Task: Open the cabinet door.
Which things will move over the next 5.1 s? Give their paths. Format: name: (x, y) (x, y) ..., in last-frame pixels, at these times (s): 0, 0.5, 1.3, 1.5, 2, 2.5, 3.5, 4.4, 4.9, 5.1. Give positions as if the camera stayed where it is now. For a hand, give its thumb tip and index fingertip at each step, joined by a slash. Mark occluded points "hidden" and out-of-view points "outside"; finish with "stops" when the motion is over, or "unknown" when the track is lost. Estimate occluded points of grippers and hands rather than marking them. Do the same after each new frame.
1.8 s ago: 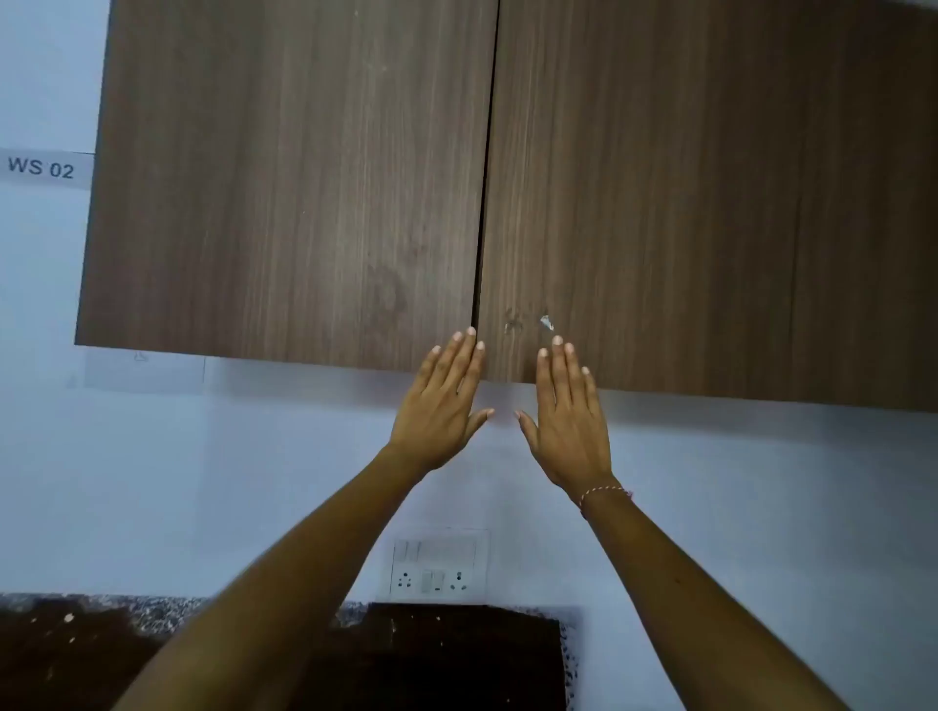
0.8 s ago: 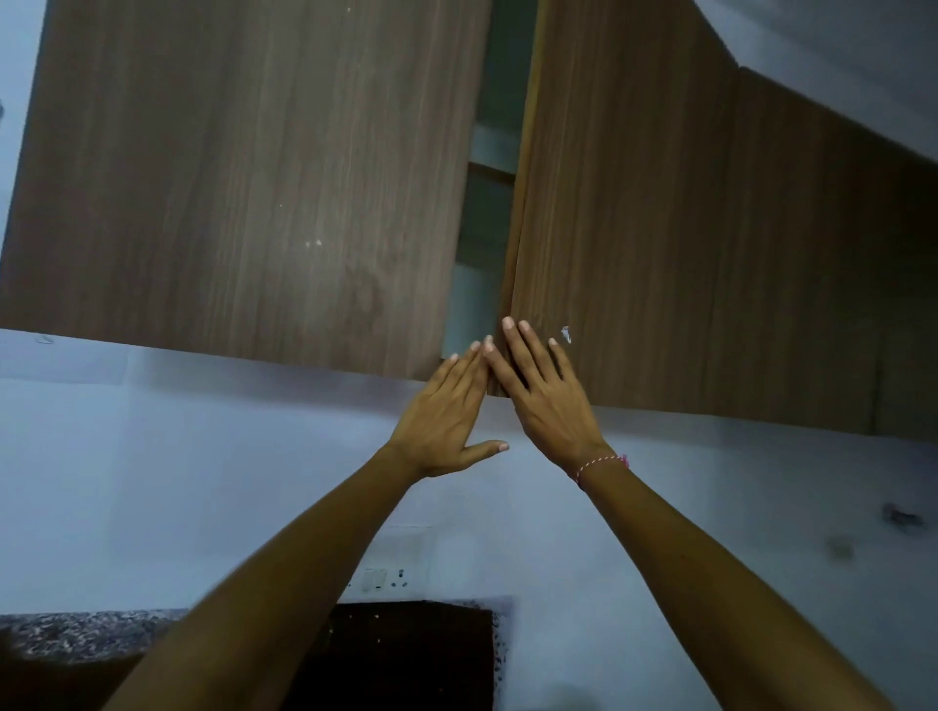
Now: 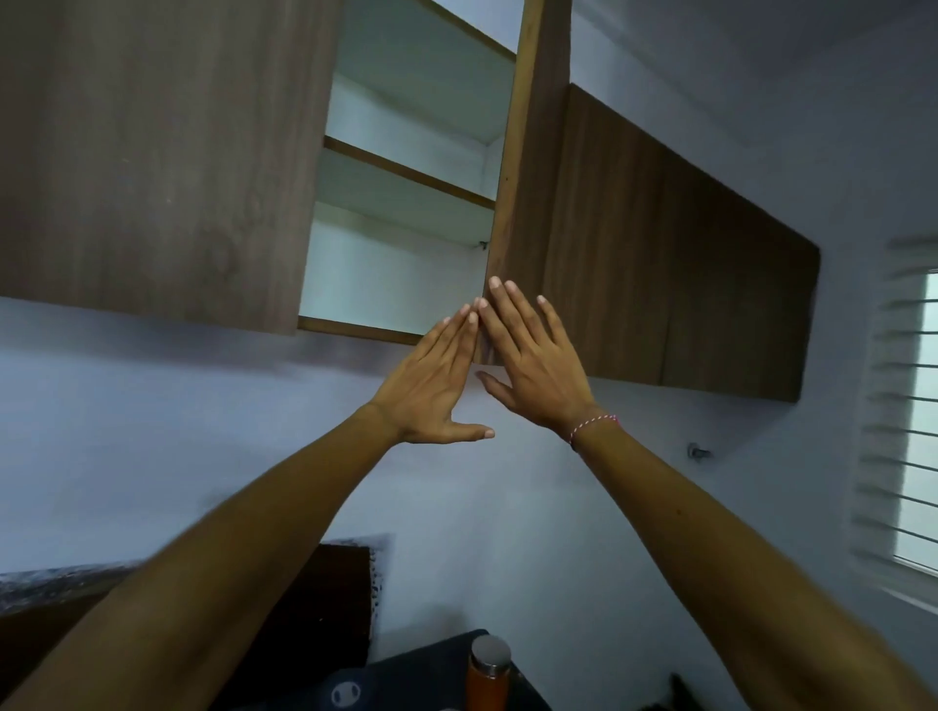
right-hinged wooden cabinet door: (528, 183) (608, 194) (661, 218) (658, 226) (658, 234) (658, 234) hidden hidden hidden hidden
left-hinged wooden cabinet door: (157, 161) (157, 161) (157, 161) (157, 161) (157, 161) (157, 161) (156, 143) (131, 55) outside outside
left hand: (497, 422)/(477, 316) (634, 445)/(621, 334) (737, 460)/(752, 374) (734, 461)/(747, 377) (599, 417)/(620, 352) (325, 370)/(333, 310) (248, 339)/(239, 275) (151, 227)/(127, 127) outside unknown
right hand: (478, 365)/(486, 299) (604, 379)/(623, 310) (777, 418)/(772, 350) (791, 416)/(774, 351) (604, 397)/(629, 345) (323, 374)/(353, 326) (275, 290)/(314, 266) (166, 183)/(188, 142) outside unknown

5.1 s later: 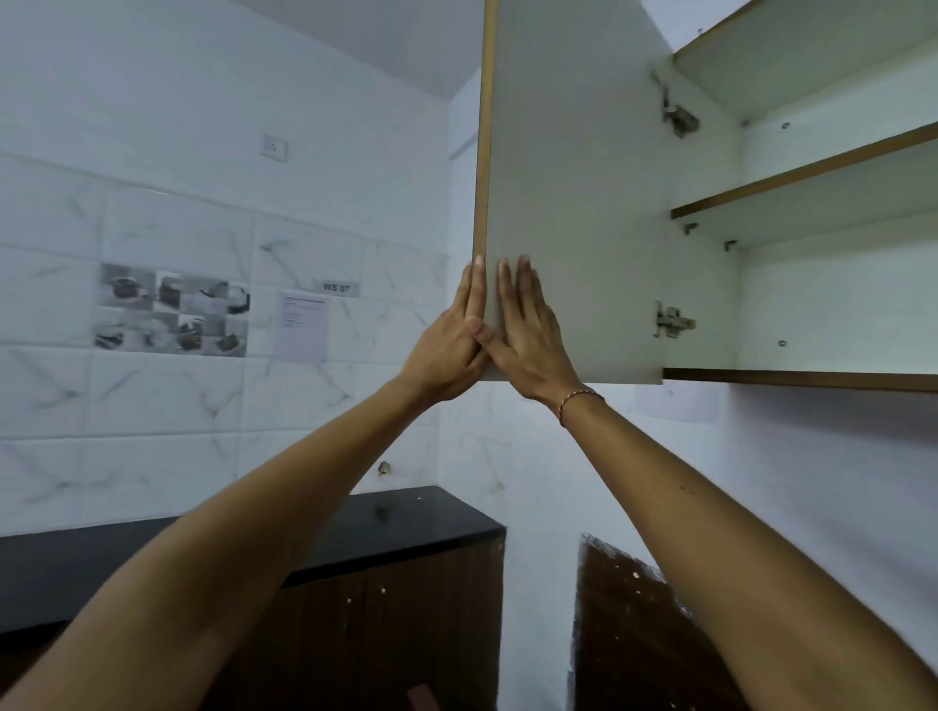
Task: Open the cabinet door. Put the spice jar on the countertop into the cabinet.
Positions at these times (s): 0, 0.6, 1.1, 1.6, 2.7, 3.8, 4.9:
left-hinged wooden cabinet door: (575, 191) (546, 215) (552, 303) stops
silver-lidded jar of green spice: hidden hidden hidden outside outside outside (803, 505)
left hand: (501, 321)/(482, 257) (438, 357)/(438, 310) (503, 417)/(491, 364) outside outside outside (777, 490)/(793, 481)
right hand: (472, 317)/(507, 257) (430, 369)/(456, 315) (475, 427)/(505, 367) outside outside outside (800, 505)/(820, 475)

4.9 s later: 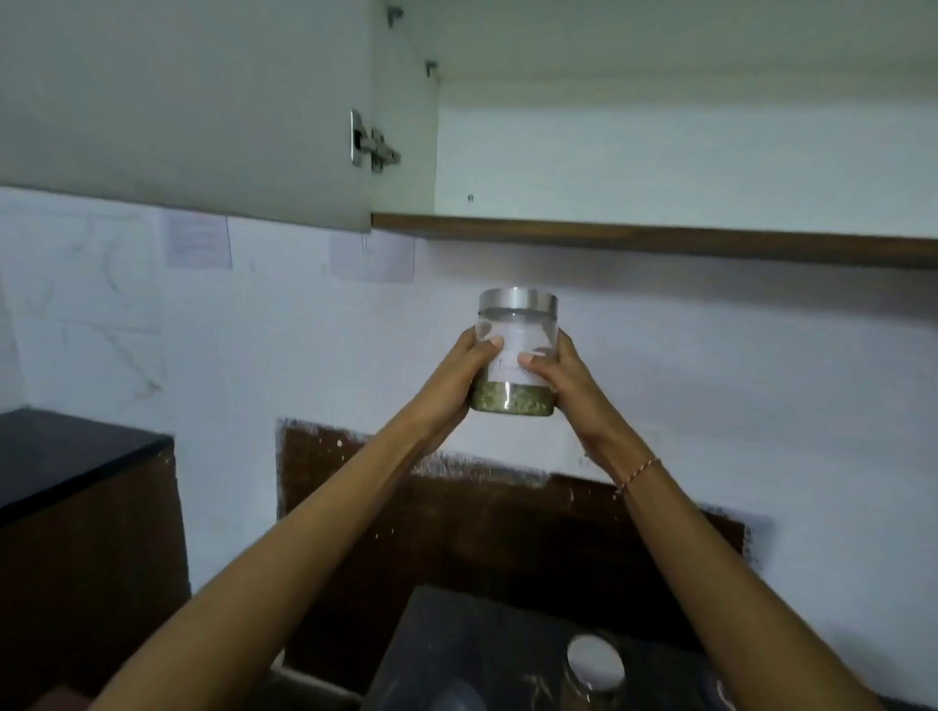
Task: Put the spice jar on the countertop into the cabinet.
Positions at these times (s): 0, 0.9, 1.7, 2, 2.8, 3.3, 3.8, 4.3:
silver-lidded jar of green spice: (516, 352) (448, 174) stops
grey-lidded jar of coriander powder: outside outside outside outside outside (489, 646) (511, 546) (510, 485)
left hand: (500, 341)/(507, 329) (433, 164)/(427, 158) (427, 203)/(426, 158) (440, 401)/(425, 363) outside/(427, 673) (470, 613)/(488, 602) (492, 543)/(499, 543) (483, 478)/(493, 482)
right hand: (519, 353)/(529, 321) (450, 186)/(448, 170) (487, 169)/(491, 144) (455, 382)/(472, 352) outside/(487, 693) (487, 650)/(494, 626) (501, 566)/(549, 529) (511, 509)/(540, 463)

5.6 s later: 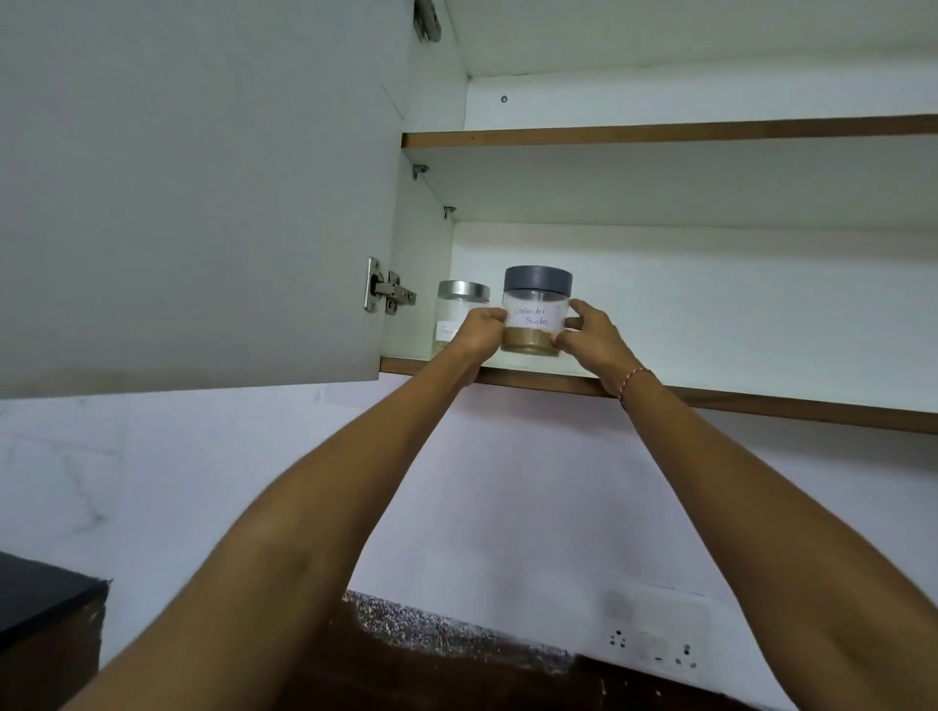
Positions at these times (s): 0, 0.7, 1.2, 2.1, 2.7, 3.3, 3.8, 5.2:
grey-lidded jar of coriander powder: (535, 311) (524, 330) stops
slim silver-lidded jar of cinnamon: outside outside outside outside outside outside (622, 682) (600, 324)
left hand: (492, 337)/(525, 335) (493, 332)/(501, 336) (544, 479)/(538, 422) outside outside outside outside/(591, 654) (583, 349)/(601, 332)
right hand: (557, 341)/(558, 306) (561, 348)/(549, 332) (592, 484)/(613, 437) outside outside outside outside/(666, 656) (615, 342)/(622, 297)

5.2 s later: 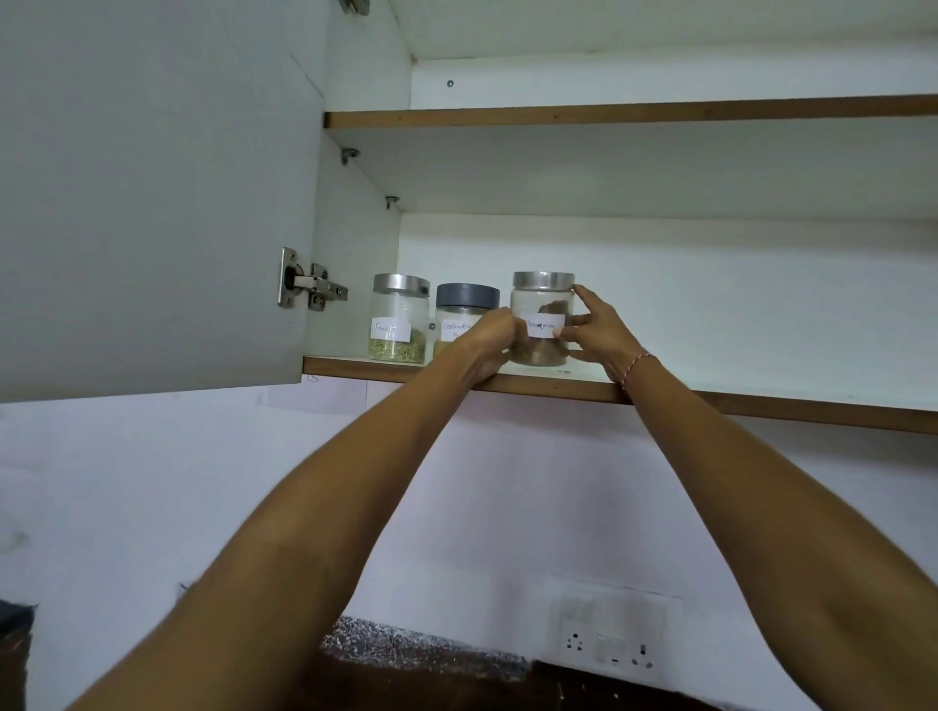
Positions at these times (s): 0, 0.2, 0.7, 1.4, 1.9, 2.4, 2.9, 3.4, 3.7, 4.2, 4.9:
grey-lidded jar of garam masala: outside outside outside outside outside outside outside outside outside (699, 577) (648, 309)
left hand: (521, 345)/(538, 327) (513, 347)/(521, 331) (513, 334)/(514, 296) outside outside outside outside outside outside (634, 578)/(612, 527) (597, 323)/(609, 324)
right hand: (557, 338)/(565, 289) (547, 341)/(558, 298) (596, 332)/(595, 290) outside outside outside outside outside outside (744, 636)/(732, 543) (682, 337)/(675, 310)

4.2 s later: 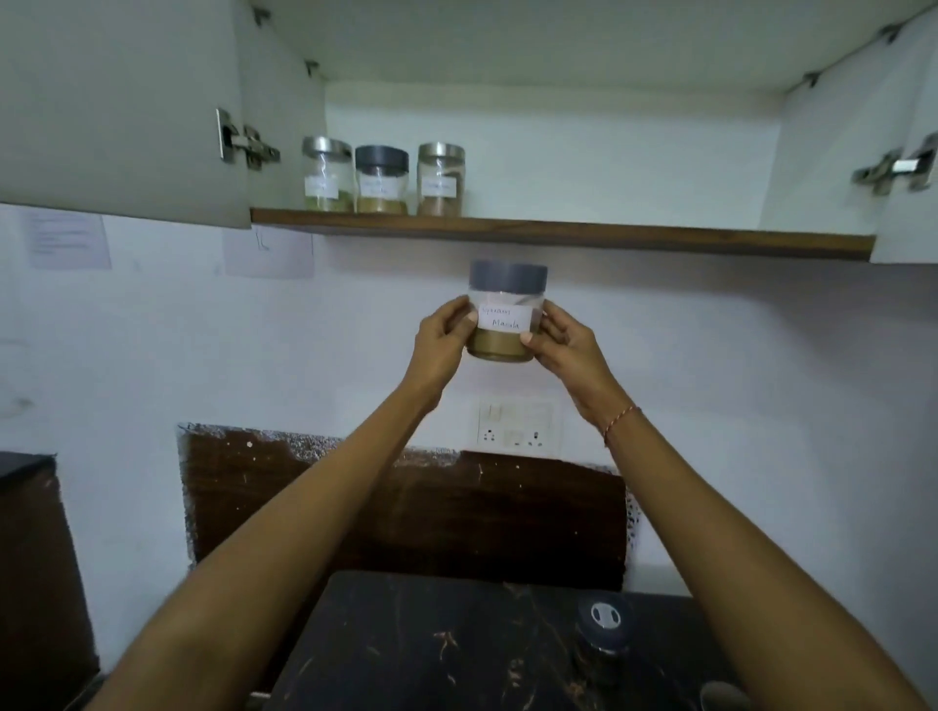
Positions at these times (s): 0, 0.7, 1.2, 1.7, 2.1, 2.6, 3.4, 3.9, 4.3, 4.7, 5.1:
grey-lidded jar of garam masala: (504, 311) (502, 156) (498, 171) (490, 186) stops
wide silver-lidded jar of brown spice: outside outside outside outside outside outside outside outside (587, 596) (555, 550) (569, 499)
left hand: (471, 317)/(467, 299) (468, 169)/(479, 170) (469, 182)/(478, 182) (470, 189)/(479, 191) (501, 267)/(497, 231) (604, 610)/(588, 564) outside outside/(615, 634) (573, 590)/(568, 558) (560, 546)/(545, 525) (546, 504)/(542, 480)
right hand: (521, 335)/(530, 297) (523, 176)/(524, 158) (520, 196)/(517, 183) (519, 208)/(510, 202) (537, 254)/(549, 211) (611, 593)/(631, 551) outside (675, 639)/(657, 642) (572, 591)/(606, 556) (550, 563)/(587, 506) (563, 517)/(588, 464)

